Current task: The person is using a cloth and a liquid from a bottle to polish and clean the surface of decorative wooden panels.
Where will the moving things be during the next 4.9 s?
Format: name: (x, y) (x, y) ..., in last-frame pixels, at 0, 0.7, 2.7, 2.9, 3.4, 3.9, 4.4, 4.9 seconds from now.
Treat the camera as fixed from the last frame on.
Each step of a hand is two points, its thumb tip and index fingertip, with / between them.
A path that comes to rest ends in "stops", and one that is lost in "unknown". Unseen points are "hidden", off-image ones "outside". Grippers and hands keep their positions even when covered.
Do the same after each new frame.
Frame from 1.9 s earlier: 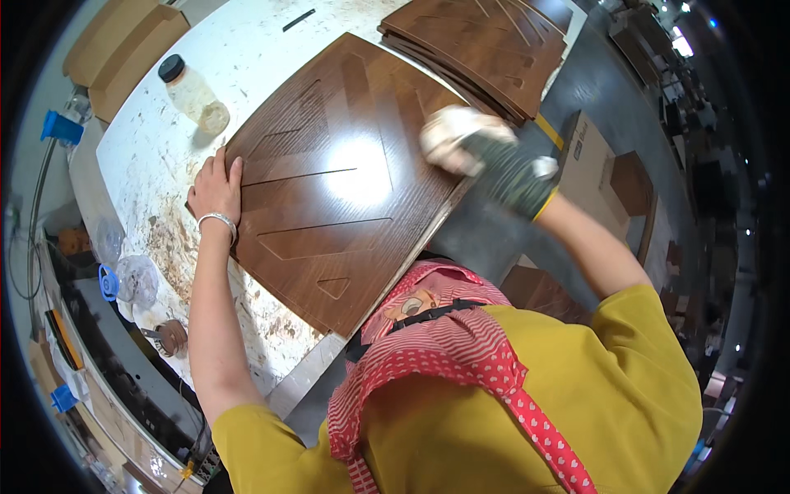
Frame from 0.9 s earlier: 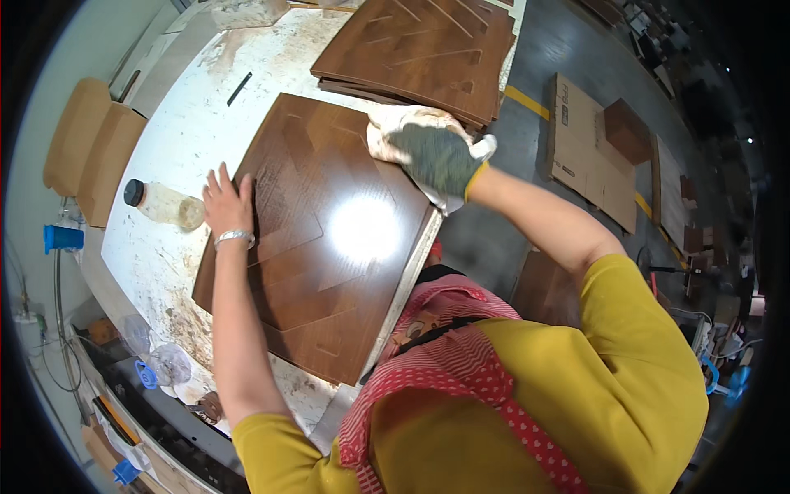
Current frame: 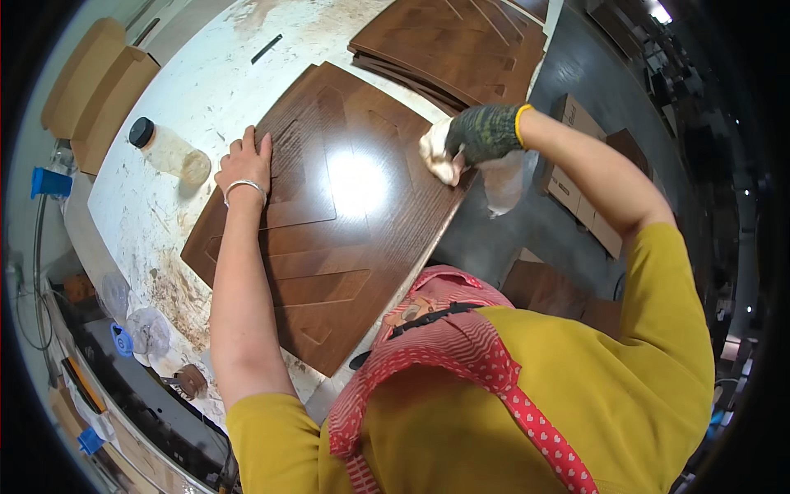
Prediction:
stained white cloth: (447, 154) (356, 120) (375, 115) (349, 86) (427, 142) (428, 225) (353, 180) (343, 284)
brown wooden panel with carved pattern: (336, 207) (334, 219) (329, 209) (325, 207) (321, 209) (311, 217) (319, 216) (323, 203)
left hand: (267, 138)/(248, 130) (265, 142)/(246, 133) (265, 143)/(247, 134) (264, 137)/(245, 132) (247, 160)/(228, 148) (224, 194)/(214, 178) (219, 192)/(215, 178) (214, 224)/(199, 204)
right hand: (461, 169)/(451, 159) (342, 81)/(336, 66) (324, 100)/(322, 100) (338, 134)/(332, 126) (405, 123)/(393, 108) (377, 195)/(365, 181) (364, 240)/(378, 221) (283, 280)/(283, 262)

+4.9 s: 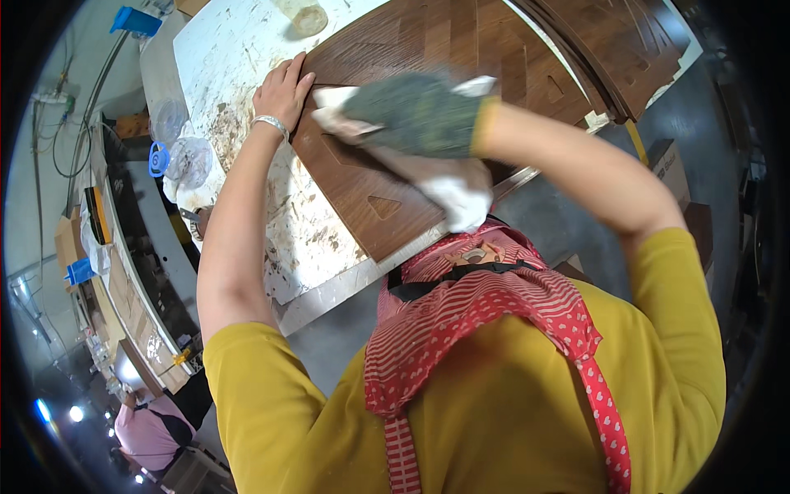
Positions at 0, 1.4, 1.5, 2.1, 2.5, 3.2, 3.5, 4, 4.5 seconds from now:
stained white cloth: (426, 173) (500, 145) (500, 144) (503, 144) (354, 203) (516, 134) stops
brown wooden panel with carved pattern: (426, 105) (414, 122) (415, 121) (419, 113) (428, 107) (415, 117) stops
left hand: (309, 79)/(300, 57) (329, 183)/(290, 162) (329, 188)/(287, 163) (311, 200)/(281, 171) (323, 161)/(307, 131) (353, 239)/(345, 241) (358, 258)/(350, 251) (356, 254)/(349, 252) (353, 253)/(347, 253)
right hand: (368, 140)/(373, 128) (530, 131)/(524, 112) (527, 132)/(520, 114) (527, 132)/(520, 112) (376, 209)/(364, 188) (532, 105)/(532, 85) (531, 106)/(531, 86) unknown

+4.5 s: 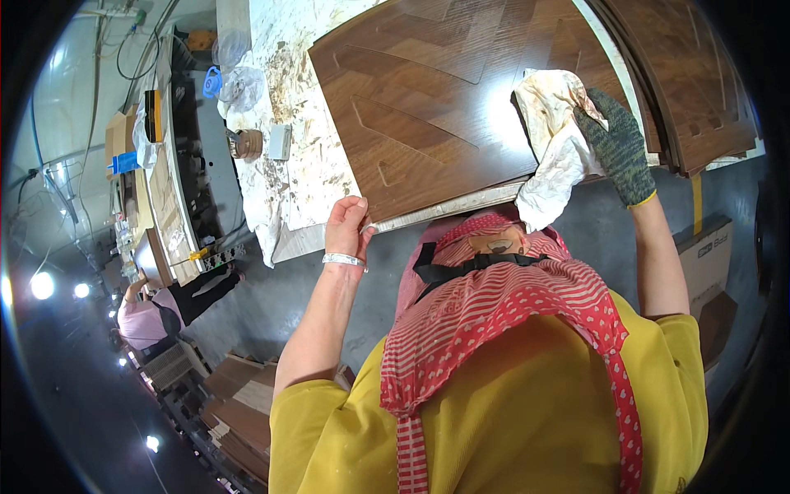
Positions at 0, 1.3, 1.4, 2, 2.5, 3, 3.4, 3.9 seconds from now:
stained white cloth: (555, 142) (548, 141) (547, 142) (545, 140) (545, 140) (581, 135) (349, 242) (362, 246)
brown wooden panel with carved pattern: (457, 94) (462, 86) (463, 87) (476, 72) (472, 77) (461, 81) (476, 88) (476, 88)
left hand: (364, 204)/(359, 202) (455, 173)/(435, 177) (460, 163)/(440, 162) (433, 166)/(421, 155) (421, 176)/(401, 174) (380, 119)/(373, 99) (385, 101)/(383, 71) (391, 95)/(393, 66)
right hand: (577, 120)/(583, 95) (571, 115)/(577, 91) (570, 114)/(576, 90) (564, 116)/(566, 93) (566, 117)/(567, 94) (598, 106)/(602, 86) (379, 259)/(376, 246) (367, 278)/(364, 260)

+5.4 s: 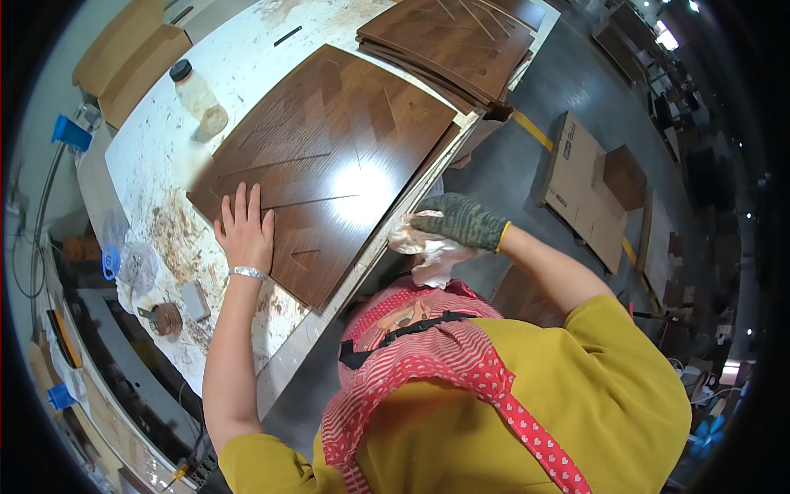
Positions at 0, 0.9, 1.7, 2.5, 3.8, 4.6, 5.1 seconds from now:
stained white cloth: (426, 247) (449, 211) (432, 206) (500, 231) (464, 181) (445, 224) (446, 226)
left hand: (268, 214)/(254, 186) (352, 165)/(346, 154) (360, 161)/(348, 156) (315, 187)/(302, 162) (366, 96)/(361, 89) (238, 153)/(226, 143) (248, 174)/(232, 142)
right hand: (426, 244)/(418, 225) (440, 189)/(435, 177) (408, 183)/(415, 176) (474, 221)/(463, 214) (459, 172)/(454, 169) (454, 228)/(428, 202) (446, 212)/(426, 203)

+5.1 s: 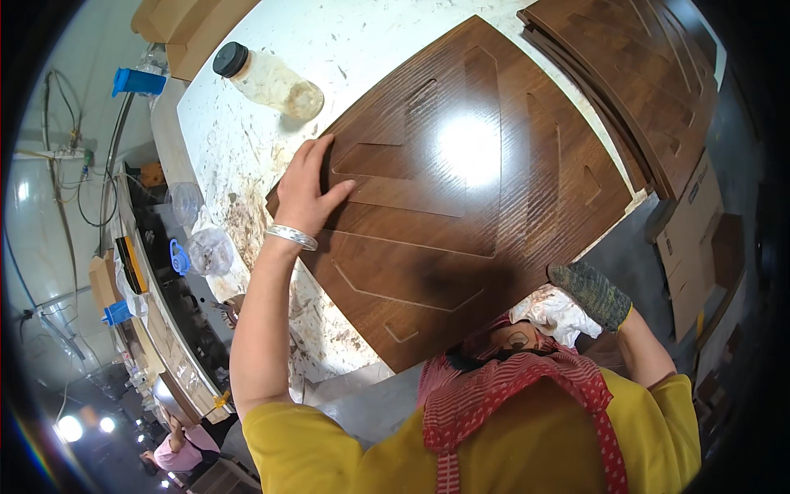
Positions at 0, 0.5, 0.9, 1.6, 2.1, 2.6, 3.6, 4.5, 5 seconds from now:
stained white cloth: (555, 314) (555, 313) (559, 317) (521, 334) (590, 335) (722, 208) (684, 32) (673, 60) (685, 70)
brown wooden panel with carved pattern: (451, 191) (452, 194) (454, 196) (443, 200) (506, 158) (649, 86) (639, 71) stops
left hand: (348, 187)/(328, 139) (348, 191)/(333, 135) (283, 170)/(291, 158) (327, 160)/(322, 157) (329, 64)/(320, 67) outside outside stops
right hand: (564, 297)/(549, 276) (562, 298)/(546, 273) (555, 308)/(537, 287) (509, 312)/(495, 294) (581, 334)/(574, 289) (730, 153)/(713, 142) (701, 67)/(686, 52) (659, 42)/(652, 43) (691, 66)/(670, 48)

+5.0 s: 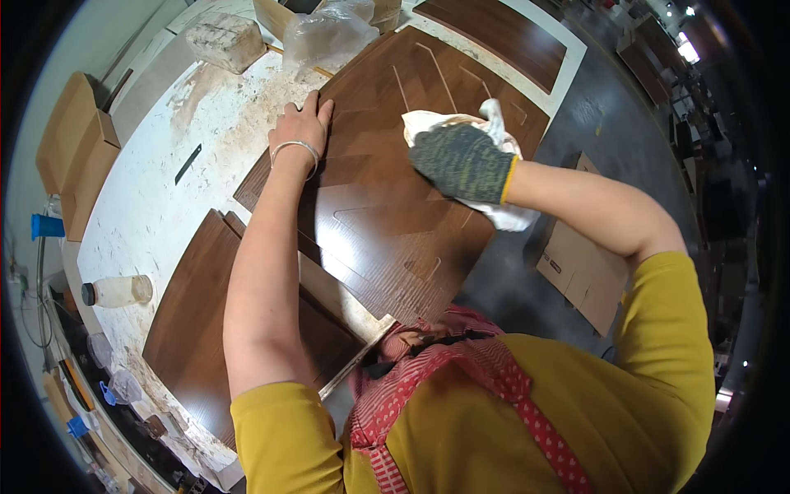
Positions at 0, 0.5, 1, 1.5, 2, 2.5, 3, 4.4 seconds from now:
stained white cloth: (459, 133) (430, 126) (453, 109) (425, 121) (386, 135) (550, 200) (554, 225) (202, 391)
left hand: (328, 104)/(312, 94) (318, 107)/(306, 98) (309, 107)/(304, 98) (313, 105)/(307, 97) (313, 107)/(308, 100) (311, 106)/(304, 97) (157, 268)/(167, 268) (134, 357)/(133, 337)
right hand: (473, 120)/(430, 120) (478, 95)/(420, 108) (461, 146)/(442, 108) (443, 103)/(397, 121) (347, 176)/(342, 167) (540, 154)/(527, 148) (574, 196)/(565, 184) (183, 392)/(180, 388)

